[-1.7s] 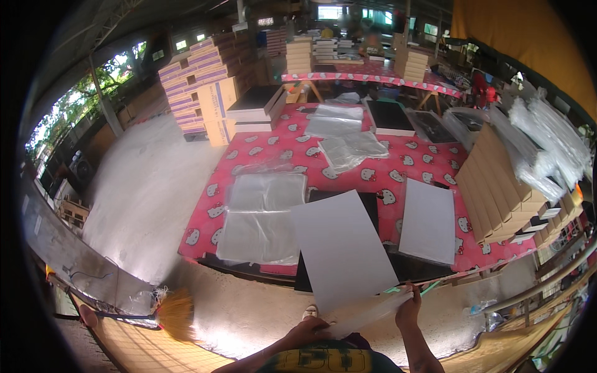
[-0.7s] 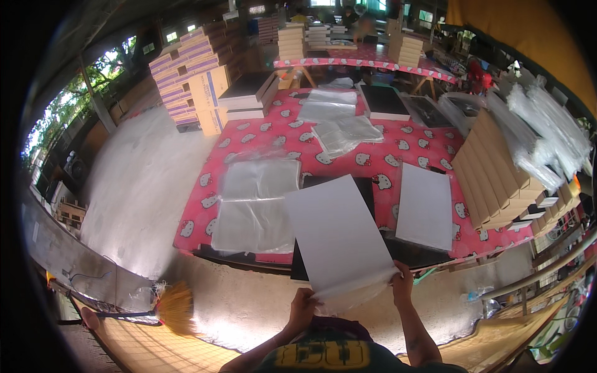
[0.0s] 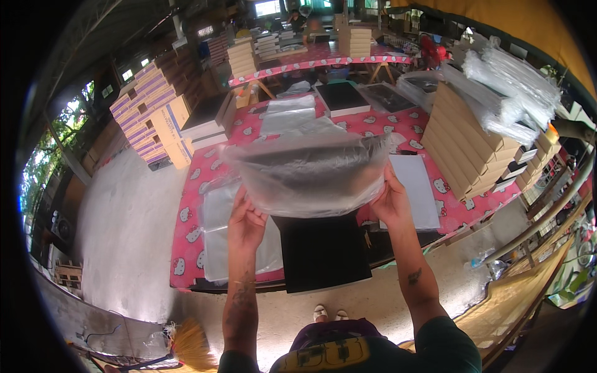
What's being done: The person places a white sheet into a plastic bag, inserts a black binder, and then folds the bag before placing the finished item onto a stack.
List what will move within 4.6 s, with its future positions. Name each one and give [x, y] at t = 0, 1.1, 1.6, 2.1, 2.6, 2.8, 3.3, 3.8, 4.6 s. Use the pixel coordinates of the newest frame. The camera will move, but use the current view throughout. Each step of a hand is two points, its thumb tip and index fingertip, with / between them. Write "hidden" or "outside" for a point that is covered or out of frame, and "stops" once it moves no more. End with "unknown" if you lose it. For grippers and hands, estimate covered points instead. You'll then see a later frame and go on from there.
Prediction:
white and black board: [310, 175] [290, 146] [388, 172] [394, 198] [401, 195] stops
clear plastic bag: [310, 173] [290, 146] [387, 172] [395, 199] [402, 197] stops
clear plastic bag: hidden hidden hidden [246, 224] [248, 225] [257, 225] [261, 233] [263, 234] [286, 255]
left hand: [242, 202]/[243, 188] [268, 188]/[270, 182] [309, 243]/[309, 243] [241, 257]/[239, 258] [242, 232]/[246, 238] [267, 229]/[267, 226] [264, 233]/[263, 238] [262, 229]/[262, 231] [247, 241]/[242, 216]
right hand: [387, 169]/[378, 157] [375, 199]/[371, 191] [424, 204]/[427, 205] [423, 221]/[434, 232] [306, 243]/[297, 244] [278, 237]/[270, 234] [280, 238]/[285, 241] [279, 240]/[284, 242] [302, 253]/[288, 233]

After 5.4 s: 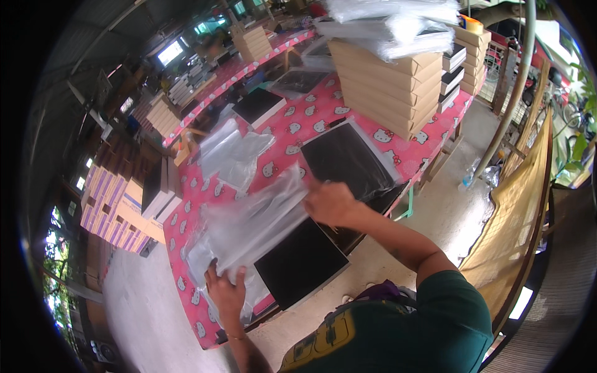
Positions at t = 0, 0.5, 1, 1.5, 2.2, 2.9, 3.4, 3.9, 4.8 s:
white and black board: [297, 256] [297, 256] [297, 256] [297, 256] [280, 245] [252, 269] [236, 235] [189, 211] [317, 170]
clear plastic bag: [257, 219] [273, 273] [312, 254] [300, 280] [319, 295] [282, 300] [241, 236] [197, 213] [318, 172]
left hand: [237, 275]/[227, 271] [237, 299]/[246, 294] [271, 315]/[279, 311] [265, 313]/[264, 305] [292, 322]/[277, 308] [234, 324]/[228, 315] [241, 285]/[242, 276] [215, 269]/[206, 262] [307, 255]/[315, 258]
right hand: [302, 209]/[312, 208] [319, 225]/[318, 238] [337, 210]/[330, 227] [343, 258]/[336, 255] [357, 270]/[346, 253] [348, 253]/[319, 238] [321, 221]/[313, 218] [322, 206]/[315, 207] [372, 173]/[371, 168]

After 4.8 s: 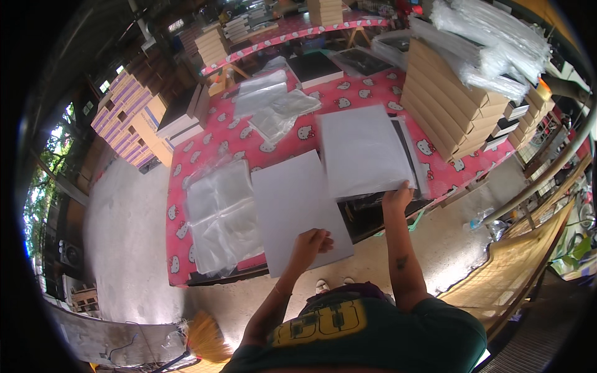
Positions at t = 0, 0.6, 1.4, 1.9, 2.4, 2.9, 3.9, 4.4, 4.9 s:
white and black board: [364, 152] [382, 163] [369, 169] stops
clear plastic bag: [364, 154] [383, 165] [371, 170] stops
clear plastic bag: [222, 214] [222, 215] [251, 234] [258, 236] [282, 237] [283, 239] [291, 252] [327, 242] [295, 248]
left hand: [319, 230]/[325, 235] [227, 243]/[223, 240] [293, 216]/[287, 212] [294, 220]/[292, 219] [266, 240]/[264, 237] [274, 228]/[279, 210] [264, 237]/[268, 239] [289, 246]/[301, 245] [261, 249]/[272, 245]
right hand: [408, 178]/[409, 172] [423, 185]/[434, 187] [303, 206]/[297, 206] [313, 216]/[309, 211] [334, 199]/[327, 199] [330, 203]/[323, 197] [363, 214]/[362, 219] [368, 191]/[354, 192] [362, 221]/[350, 220]

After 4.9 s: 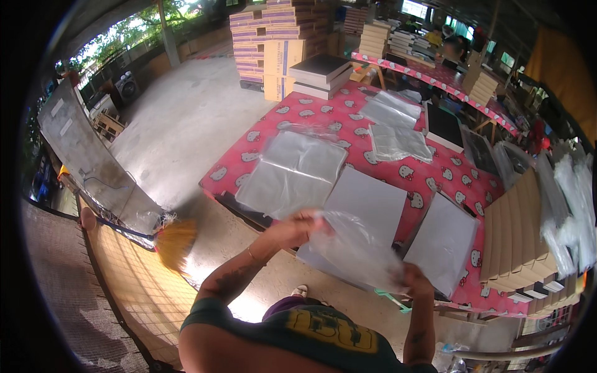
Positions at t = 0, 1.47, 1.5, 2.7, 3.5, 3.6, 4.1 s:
white and black board: [360, 216] [359, 225] [359, 226] [376, 170] [410, 152] [435, 160] [448, 215]
clear plastic bag: [357, 252] [339, 283] [339, 282] [373, 174] [411, 150] [435, 159] [447, 214]
left hand: [322, 230]/[331, 234] [299, 267]/[300, 260] [299, 266]/[301, 255] [306, 181]/[315, 177] [346, 159]/[347, 143] [349, 173]/[351, 160] [395, 223]/[398, 221]
right hand: [401, 272]/[392, 264] [388, 295]/[393, 278] [389, 294]/[394, 276] [421, 221]/[418, 214] [423, 223]/[426, 221] [436, 228]/[438, 226] [457, 266]/[454, 263]

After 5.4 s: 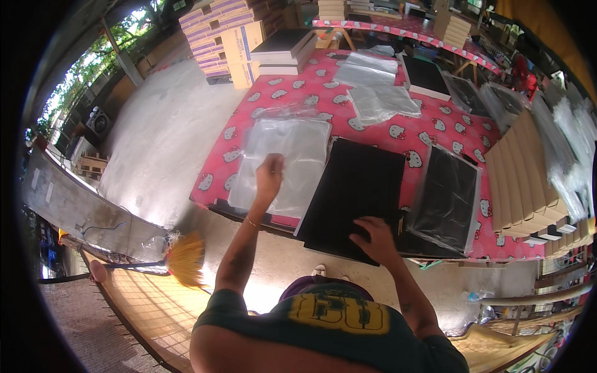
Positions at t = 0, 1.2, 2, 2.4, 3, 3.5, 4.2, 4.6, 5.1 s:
white and black board: [354, 198] [354, 198] [354, 198] [354, 198] [354, 198] [354, 198] [359, 213] [357, 218] [378, 145]
clear plastic bag: [282, 168] [341, 190] [387, 195] [401, 241] [340, 243] [337, 247] [339, 263] [343, 268] [377, 147]
left hand: [286, 163]/[287, 163] [317, 169]/[316, 169] [342, 191]/[343, 182] [350, 251]/[351, 242] [283, 211]/[294, 214] [291, 234]/[295, 220] [295, 247]/[297, 245] [291, 255]/[297, 247] [286, 135]/[300, 128]
right hand: [350, 239]/[353, 221] [381, 215]/[384, 210] [420, 219]/[427, 221] [444, 226]/[424, 226] [392, 261]/[381, 247] [374, 265]/[390, 247] [384, 276]/[390, 266] [392, 280]/[395, 272] [467, 184]/[464, 161]

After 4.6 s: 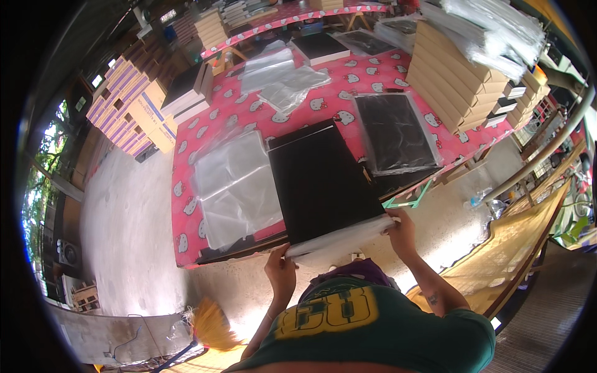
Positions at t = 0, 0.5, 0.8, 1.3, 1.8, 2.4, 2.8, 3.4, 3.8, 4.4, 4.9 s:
white and black board: [324, 188] [301, 114] [301, 112] [307, 107] [302, 99] [379, 67] [405, 79] [396, 126] stops
clear plastic bag: [340, 239] [300, 115] [301, 114] [309, 112] [304, 102] [376, 67] [403, 79] [394, 127] stops
clear plastic bag: hidden hidden hidden hidden hidden hidden hidden [238, 179] [238, 179] [235, 188] [268, 208]
left hand: [289, 255]/[290, 246] [221, 149]/[230, 137] [254, 172]/[259, 166] [248, 146]/[253, 140] [273, 156]/[269, 149] [351, 109]/[337, 91] [361, 115]/[358, 102] [379, 162]/[378, 158] [270, 203]/[266, 193] [230, 204]/[229, 202] [280, 193]/[290, 185]
right hand: [389, 223]/[387, 214] [392, 97]/[380, 83] [365, 137]/[359, 135] [361, 139]/[357, 138] [357, 147]/[354, 147] [433, 111]/[434, 110] [451, 115]/[454, 116] [441, 145]/[445, 145] [539, 225]/[564, 142] [497, 362]/[549, 340] [300, 196]/[296, 193]

